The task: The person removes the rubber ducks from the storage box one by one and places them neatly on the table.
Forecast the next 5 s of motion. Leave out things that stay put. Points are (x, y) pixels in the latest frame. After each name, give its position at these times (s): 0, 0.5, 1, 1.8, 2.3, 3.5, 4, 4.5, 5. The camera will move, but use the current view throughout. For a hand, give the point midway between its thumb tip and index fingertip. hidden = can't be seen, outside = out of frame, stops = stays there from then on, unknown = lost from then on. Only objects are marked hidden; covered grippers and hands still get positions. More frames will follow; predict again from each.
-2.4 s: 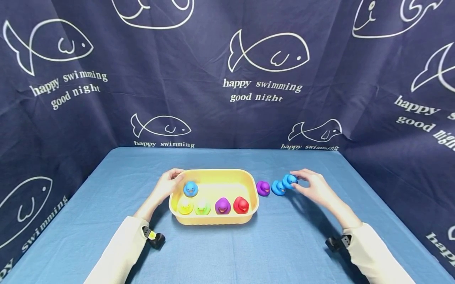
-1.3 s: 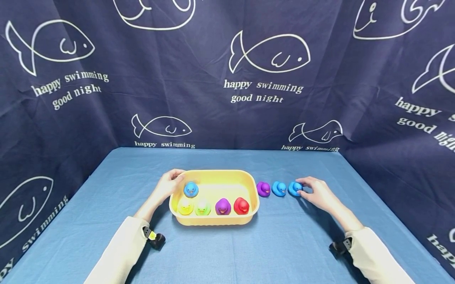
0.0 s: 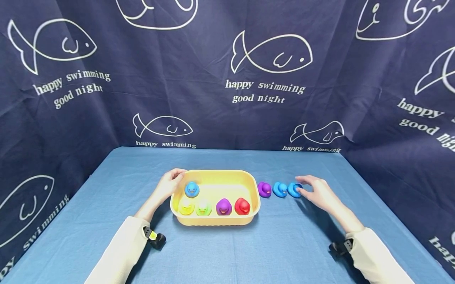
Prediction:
right hand: (301, 184) (289, 180) (273, 179) (251, 182) (238, 184) (213, 184) (203, 185) (196, 186) (191, 186)

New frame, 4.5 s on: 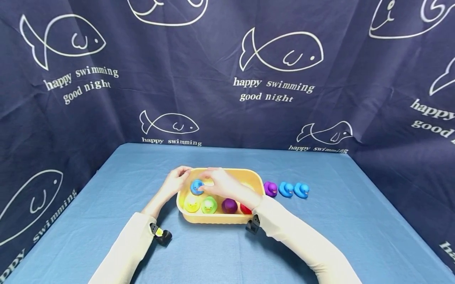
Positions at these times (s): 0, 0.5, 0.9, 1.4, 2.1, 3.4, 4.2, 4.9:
blue rubber duck: (197, 187) (197, 187) (197, 187) (198, 188) (202, 190) (205, 187) (216, 184) (225, 185)
right hand: (202, 184) (198, 184) (198, 186) (200, 187) (204, 192) (207, 188) (217, 185) (228, 186)

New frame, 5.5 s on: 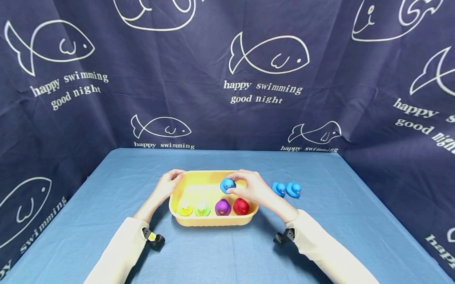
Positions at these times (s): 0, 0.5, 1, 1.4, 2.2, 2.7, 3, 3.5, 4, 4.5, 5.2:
blue rubber duck: (227, 185) (237, 185) (247, 184) (253, 184) (264, 184) (271, 187) (276, 187) (282, 188) (288, 186) (294, 186) (304, 184)
right hand: (231, 186) (240, 185) (250, 184) (257, 183) (270, 183) (277, 185) (282, 185) (288, 185) (295, 184) (301, 184) (311, 182)

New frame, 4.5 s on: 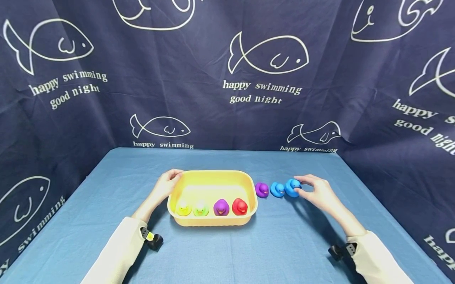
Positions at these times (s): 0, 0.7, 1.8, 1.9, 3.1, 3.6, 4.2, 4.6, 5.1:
blue rubber duck: (293, 186) (303, 184) (310, 189) stops
right hand: (300, 184) (310, 183) (318, 188) (317, 188) (315, 190) (314, 190) (314, 185) (301, 186) (284, 186)

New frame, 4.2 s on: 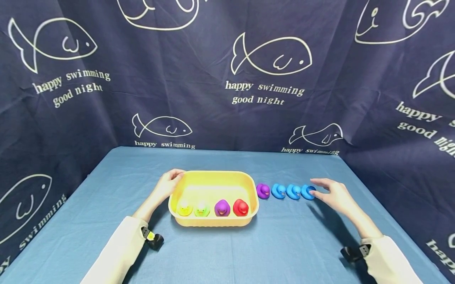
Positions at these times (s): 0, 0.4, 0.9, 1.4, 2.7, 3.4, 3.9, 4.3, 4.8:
right hand: (316, 187) (303, 188) (285, 187) (269, 188) (243, 202) (243, 210) (246, 210) (247, 209) (241, 207)

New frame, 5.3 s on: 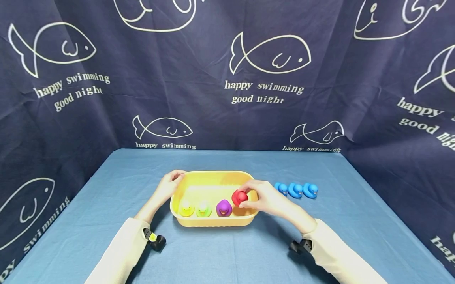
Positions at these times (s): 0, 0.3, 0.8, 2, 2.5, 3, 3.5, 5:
red rubber duck: (240, 198) (244, 197) (252, 195) (269, 197) (269, 205) (269, 208) (269, 208) (268, 212)
right hand: (244, 201) (247, 199) (256, 197) (275, 199) (275, 205) (275, 209) (275, 210) (261, 199)

